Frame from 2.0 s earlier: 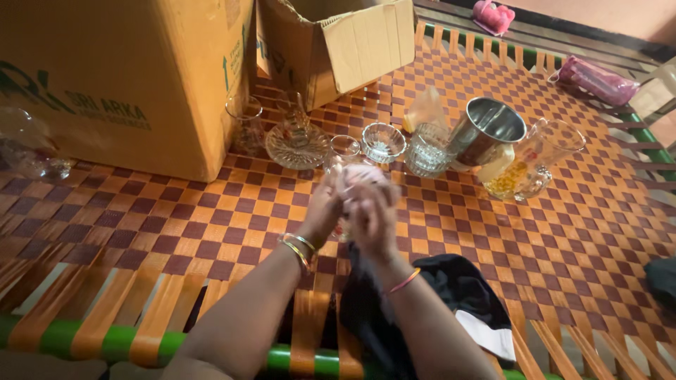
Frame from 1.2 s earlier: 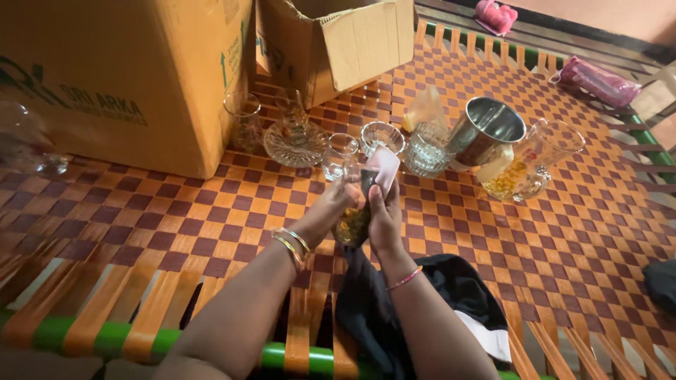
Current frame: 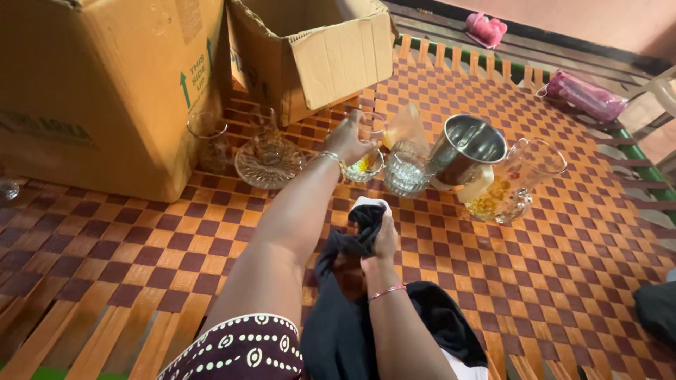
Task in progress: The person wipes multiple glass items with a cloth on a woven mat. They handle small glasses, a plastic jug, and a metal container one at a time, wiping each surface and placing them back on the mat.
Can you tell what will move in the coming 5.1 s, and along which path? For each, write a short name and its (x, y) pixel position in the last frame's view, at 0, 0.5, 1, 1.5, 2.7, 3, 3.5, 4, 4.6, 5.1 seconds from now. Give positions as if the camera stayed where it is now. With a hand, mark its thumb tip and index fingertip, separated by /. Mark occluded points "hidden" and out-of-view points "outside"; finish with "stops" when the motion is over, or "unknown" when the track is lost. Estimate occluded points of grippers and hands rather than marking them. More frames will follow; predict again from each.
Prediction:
black cloth with pale pink trim: (349, 301) (344, 304) (333, 274) (346, 279) (335, 338) (335, 320) (349, 307) (356, 306) (348, 294) (352, 297)
glass tumbler with red and yellow floral print: (6, 185) (6, 185) (6, 185) outside (303, 209) (296, 203) (344, 203) (364, 214) (354, 201) (362, 208)
left hand: (373, 144)/(361, 117) (353, 156)/(344, 115) (10, 158)/outside outside (289, 201)/(308, 199) (291, 208)/(303, 200) (348, 194)/(343, 172) (360, 214)/(361, 200) (337, 197)/(359, 204) (350, 202)/(354, 196)
right hand: (388, 208)/(376, 203) (377, 197)/(361, 200) (353, 208)/(338, 198) (338, 216)/(337, 212) (291, 249)/(291, 238) (295, 245)/(291, 216) (363, 172)/(366, 153) (382, 188)/(375, 179) (352, 223)/(356, 215) (373, 206)/(369, 180)

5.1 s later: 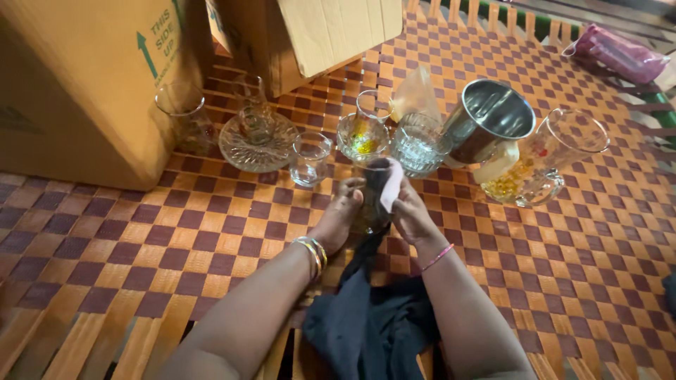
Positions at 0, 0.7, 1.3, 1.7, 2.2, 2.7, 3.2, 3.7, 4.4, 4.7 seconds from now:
glass tumbler with red and yellow floral print: (372, 195) (353, 183) (382, 202) (368, 196) (366, 181) (378, 197) (357, 184) (372, 201) (357, 197) (369, 213)
left hand: (359, 190)/(363, 180) (341, 180)/(361, 181) (360, 193)/(378, 193) (342, 180)/(366, 178) (349, 188)/(369, 189) (352, 190)/(367, 180) (325, 178)/(368, 189) (352, 184)/(365, 180) (337, 175)/(367, 188) (353, 186)/(366, 193)
right hand: (386, 195)/(380, 162) (351, 227)/(344, 213) (413, 186)/(392, 159) (393, 180)/(402, 167) (353, 219)/(359, 213) (399, 187)/(393, 180) (349, 233)/(351, 221) (391, 190)/(416, 164) (357, 228)/(376, 181) (380, 196)/(391, 172)

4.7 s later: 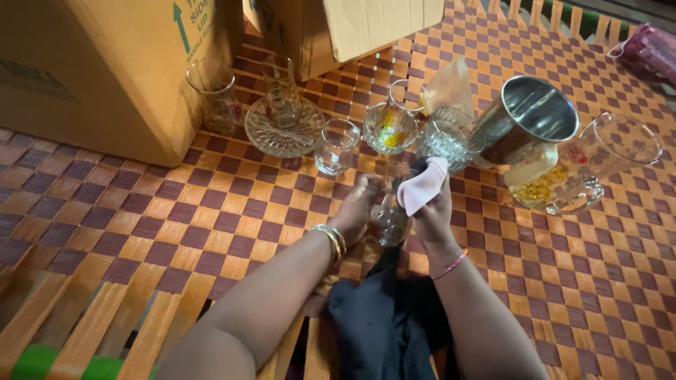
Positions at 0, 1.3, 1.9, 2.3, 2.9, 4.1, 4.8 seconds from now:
glass tumbler with red and yellow floral print: (391, 206) (338, 202) (330, 195) (330, 187) (334, 181) (343, 180) (348, 186)
left hand: (376, 177)/(388, 184) (332, 214)/(337, 181) (324, 178)/(317, 158) (323, 202)/(321, 155) (317, 176)/(329, 158) (343, 190)/(327, 150) (352, 203)/(334, 146)
right hand: (406, 189)/(420, 165) (385, 198)/(385, 182) (373, 216)/(360, 214) (391, 191)/(398, 182) (371, 211)/(369, 209) (357, 234)/(354, 189) (383, 249)/(362, 186)

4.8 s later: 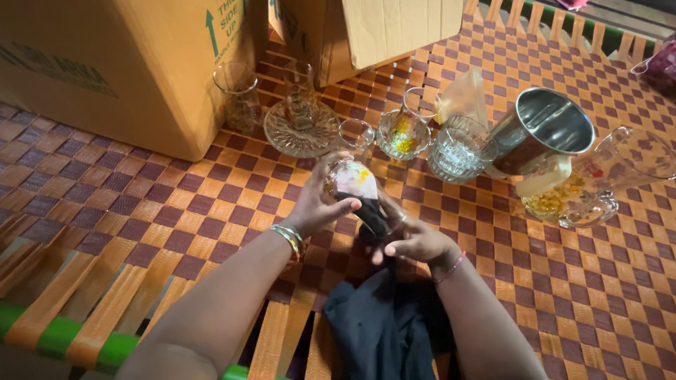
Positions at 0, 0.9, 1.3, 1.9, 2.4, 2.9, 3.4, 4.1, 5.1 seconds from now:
black cloth with pale pink trim: (380, 306) (382, 305) (386, 302) (384, 302) (382, 289) (385, 292) (387, 300) (392, 298) (387, 303)
glass tumbler with red and yellow floral print: (357, 190) (379, 189) (384, 228) (375, 215) (238, 98) (234, 128) (245, 126) stops
small clear glass mug: (354, 139) (354, 139) (354, 139) (354, 139) (354, 139) (354, 139) (354, 139) (359, 176) (357, 181)
left hand: (360, 205)/(346, 153) (369, 209)/(355, 157) (378, 222)/(381, 186) (371, 199)/(387, 193) (270, 111)/(230, 89) (263, 142)/(217, 115) (288, 139)/(264, 108) (369, 168)/(345, 147) (364, 171)/(371, 164)
right hand: (388, 251)/(370, 191) (383, 216)/(385, 198) (426, 195)/(432, 185) (407, 205)/(401, 195) (398, 192)/(394, 184) (400, 192)/(398, 188) (424, 186)/(418, 184) (426, 180)/(432, 174) (360, 220)/(355, 199)

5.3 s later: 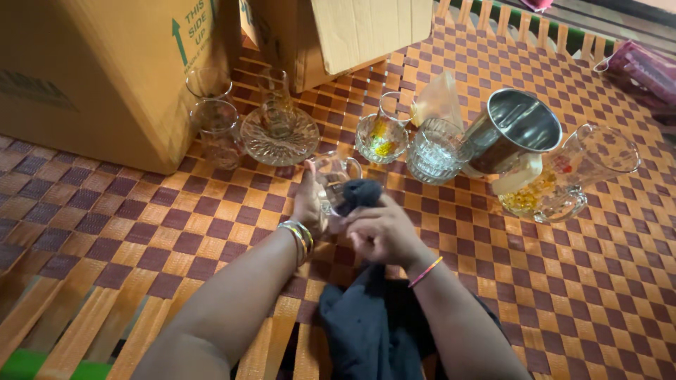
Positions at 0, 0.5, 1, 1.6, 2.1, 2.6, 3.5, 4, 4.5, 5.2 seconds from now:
small clear glass mug: (335, 185) (353, 204) (355, 206) (350, 199) (354, 203) (370, 195) (365, 189) (337, 170) (348, 186) (349, 190)
left hand: (305, 162)/(330, 162) (347, 186)/(355, 171) (350, 186)/(356, 172) (327, 177)/(350, 175) (339, 181)/(355, 172) (353, 184)/(358, 171) (356, 192)/(354, 172) (317, 164)/(349, 171) (336, 183)/(347, 167) (344, 187)/(341, 163)
right hand: (356, 232)/(355, 235) (377, 195)/(377, 186) (388, 185)/(390, 179) (419, 174)/(421, 171) (373, 197)/(376, 179) (404, 180)/(402, 171) (385, 193)/(396, 173) (359, 219)/(348, 215) (398, 188)/(405, 178) (387, 198)/(388, 181)

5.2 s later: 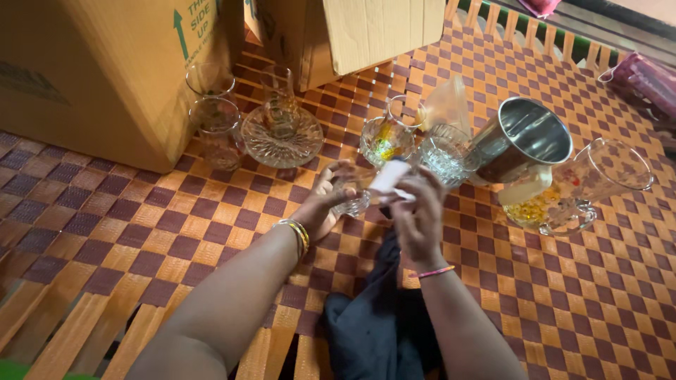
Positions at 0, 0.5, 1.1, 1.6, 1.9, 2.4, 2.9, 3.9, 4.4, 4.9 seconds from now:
small clear glass mug: (354, 193) (357, 208) (367, 199) (364, 188) (368, 193) (368, 190) (365, 193) (354, 184) (358, 195) (375, 197)
left hand: (350, 191)/(347, 165) (353, 194)/(355, 172) (345, 195)/(357, 163) (343, 182)/(347, 159) (352, 194)/(355, 161) (352, 185)/(354, 161) (356, 191)/(356, 170) (335, 167)/(352, 166) (343, 181)/(356, 173) (360, 196)/(359, 174)
right hand: (393, 204)/(395, 186) (384, 239)/(364, 216) (380, 232)/(365, 190) (377, 212)/(374, 196) (363, 227)/(353, 201) (366, 223)/(356, 194) (371, 229)/(355, 194) (392, 197)/(393, 187) (390, 212)/(393, 196) (373, 239)/(368, 200)

